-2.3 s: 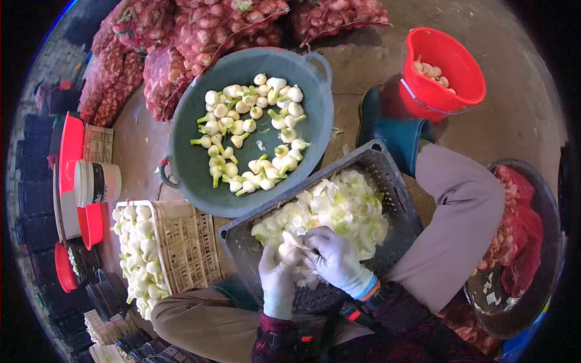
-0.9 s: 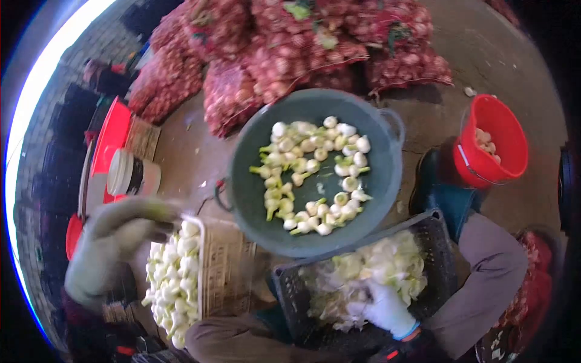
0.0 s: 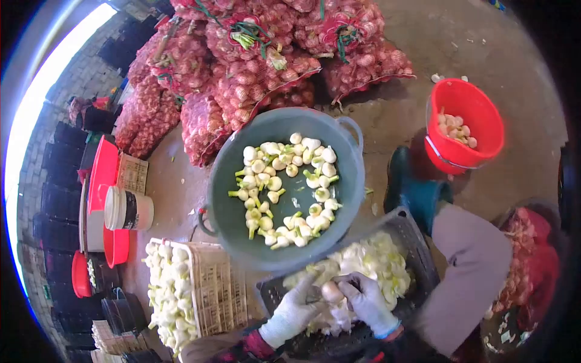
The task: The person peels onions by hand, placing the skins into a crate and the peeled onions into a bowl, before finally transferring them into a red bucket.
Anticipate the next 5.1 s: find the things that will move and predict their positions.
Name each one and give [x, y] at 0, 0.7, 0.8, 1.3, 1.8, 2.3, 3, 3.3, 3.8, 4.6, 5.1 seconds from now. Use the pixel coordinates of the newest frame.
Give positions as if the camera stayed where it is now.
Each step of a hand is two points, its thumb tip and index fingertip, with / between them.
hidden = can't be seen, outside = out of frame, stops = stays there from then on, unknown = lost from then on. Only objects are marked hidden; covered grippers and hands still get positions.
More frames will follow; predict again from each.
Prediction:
pinkish white onion: [330, 291] [311, 316] [317, 314] [314, 323] [313, 310] [307, 309] [465, 137] hidden hidden hidden hidden
white onion with green stem: [273, 196] [273, 196] [273, 196] [273, 196] [273, 196] [273, 196] [273, 196] [273, 196] [272, 198] [327, 328] [318, 317]
left hand: [327, 303]/[320, 271] [309, 317]/[318, 303] [318, 318]/[324, 310] [298, 307]/[303, 304] [321, 315]/[313, 300] [286, 304]/[304, 296] [444, 134]/[449, 137] [348, 217]/[347, 215] [274, 205]/[274, 192] [308, 297]/[323, 298] [322, 314]/[317, 304]
right hand: [341, 285]/[336, 282] [323, 334]/[322, 315] [330, 319]/[329, 310] [325, 323]/[328, 306] [323, 312]/[325, 304] [336, 332]/[334, 326] [380, 271]/[385, 258] [382, 274]/[374, 271] [358, 258]/[354, 257] [335, 323]/[334, 305] [337, 306]/[338, 310]

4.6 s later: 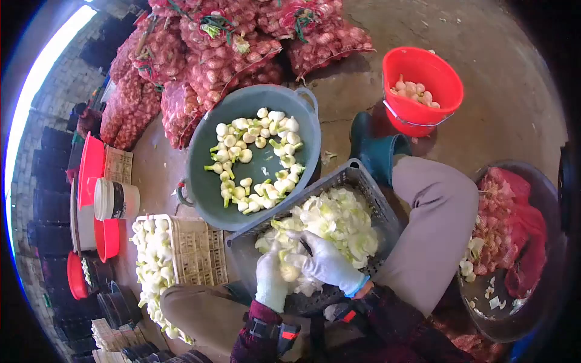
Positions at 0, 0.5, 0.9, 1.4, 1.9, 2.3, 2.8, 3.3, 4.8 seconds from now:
white onion with green stem: [289, 269] [280, 259] [278, 253] [284, 256] [262, 257] [130, 284] hidden hidden hidden
large white onion with green stem: [245, 155] [245, 155] [245, 155] [245, 155] [245, 155] [245, 155] [245, 155] [245, 151] [278, 263]
left hand: [270, 241]/[285, 243] [283, 255]/[279, 248] [270, 249]/[276, 244] [267, 251]/[288, 249] [239, 258]/[259, 241] [121, 279]/[124, 276] [87, 238]/[95, 233] [249, 160]/[251, 150] [270, 269]/[273, 253]
right hand: [290, 256]/[291, 242] [297, 246]/[300, 253] [294, 247]/[299, 250] [294, 245]/[306, 247] [313, 240]/[323, 227] [320, 230]/[320, 227] [288, 251]/[288, 241] [311, 210]/[308, 208] [286, 266]/[290, 258]

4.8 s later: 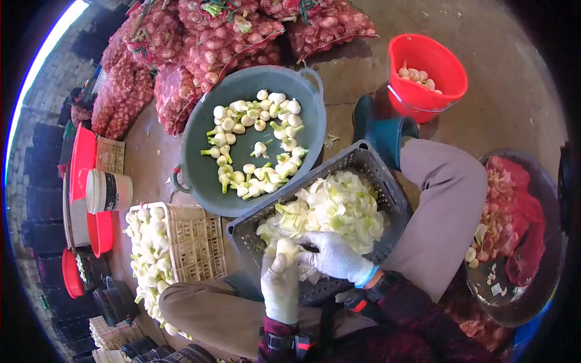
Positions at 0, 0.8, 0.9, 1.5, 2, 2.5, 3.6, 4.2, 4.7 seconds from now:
large white onion with green stem: [287, 250] [288, 247] [291, 256] [278, 255] [283, 239] [271, 244] hidden hidden hidden
white onion with green stem: [260, 148] [260, 148] [260, 148] [260, 148] [260, 148] [260, 148] [260, 148] [262, 146] [265, 235]
left hand: [279, 256]/[280, 239] [260, 253]/[277, 238] [270, 249]/[288, 241] [278, 264]/[272, 242] [285, 244]/[283, 232] [260, 260]/[277, 248] [102, 239]/[107, 222] [263, 148]/[258, 140] [267, 231]/[269, 225]
right hand: [296, 252]/[300, 244] [303, 238]/[309, 235] [295, 246]/[301, 241] [295, 264]/[295, 249] [302, 237]/[307, 236] [311, 236]/[312, 219] [290, 225]/[292, 216] [317, 191]/[313, 187] [310, 222]/[305, 218]

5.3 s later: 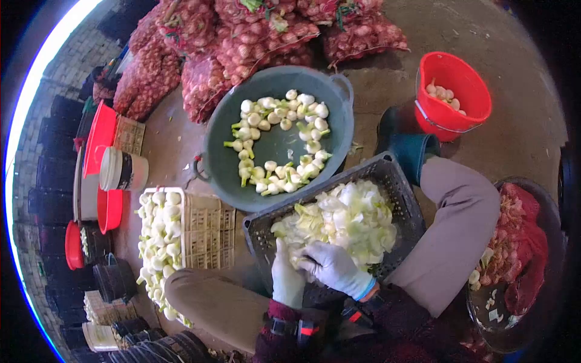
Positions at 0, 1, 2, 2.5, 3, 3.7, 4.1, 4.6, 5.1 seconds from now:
white onion with green stem: [298, 258] [303, 244] [302, 248] [303, 248] [304, 245] [299, 241] [296, 244] [305, 234] [287, 249]
left hand: [284, 243]/[293, 241] [308, 240]/[305, 230] [283, 238]/[303, 235] [296, 254]/[299, 241] [294, 252]/[299, 233] [284, 243]/[297, 232] [283, 240]/[289, 236] [296, 257]/[298, 225] [280, 256]/[285, 246]
right hand: [302, 262]/[304, 250] [316, 245]/[319, 241] [311, 252]/[316, 247] [314, 247]/[323, 245] [314, 240]/[318, 237] [344, 219]/[344, 217] [303, 254]/[311, 248] [323, 236]/[313, 247] [302, 239]/[308, 237]

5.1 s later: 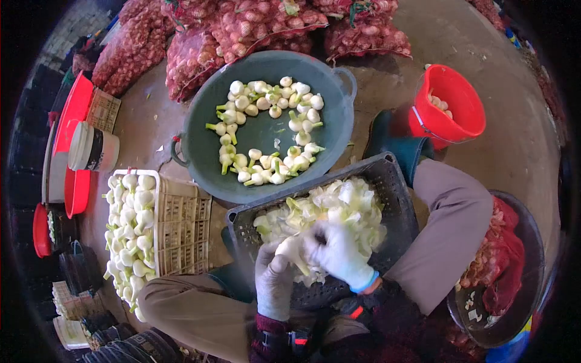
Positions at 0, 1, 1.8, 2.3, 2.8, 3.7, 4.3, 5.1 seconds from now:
white onion with green stem: [290, 249] [146, 275] hidden hidden hidden hidden hidden hidden
white onion with green stem: [255, 154] [255, 154] [255, 154] [256, 148] [268, 202] [292, 257] [309, 235] [302, 254]
left hand: [283, 257]/[284, 245] [135, 283]/[138, 247] [127, 196]/[146, 172] [260, 157]/[264, 148] [261, 179]/[266, 190] [271, 239]/[275, 240] [293, 244]/[296, 233] [293, 265]/[290, 249]
right hand: [305, 237]/[310, 235] [351, 215]/[352, 212] [307, 239]/[307, 232] [338, 202]/[335, 205] [332, 240]/[326, 237] [308, 255]/[302, 251] [318, 236]/[318, 236] [336, 249]/[342, 233]

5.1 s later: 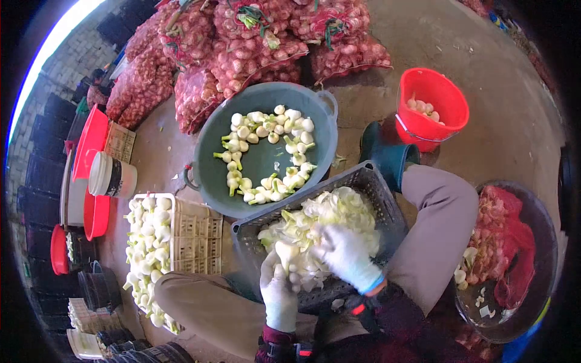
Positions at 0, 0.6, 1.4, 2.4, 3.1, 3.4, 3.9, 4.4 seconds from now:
white onion with green stem: [286, 251] [295, 236] [225, 249] hidden hidden hidden hidden hidden
white onion with green stem: [245, 183] [245, 183] [245, 183] [245, 183] [203, 186] [230, 255] [273, 261] [290, 255]
left hand: [278, 261]/[278, 250] [295, 247]/[291, 236] [213, 259]/[217, 250] [239, 184]/[246, 175] [211, 180]/[213, 176] [235, 258]/[230, 240] [268, 252]/[273, 250] [295, 250]/[291, 247]
right hand: [315, 246]/[320, 233] [309, 238]/[313, 238] [335, 214]/[336, 215] [318, 213]/[319, 210] [310, 225]/[307, 224] [308, 241]/[304, 238] [293, 264]/[296, 246] [303, 250]/[301, 248]

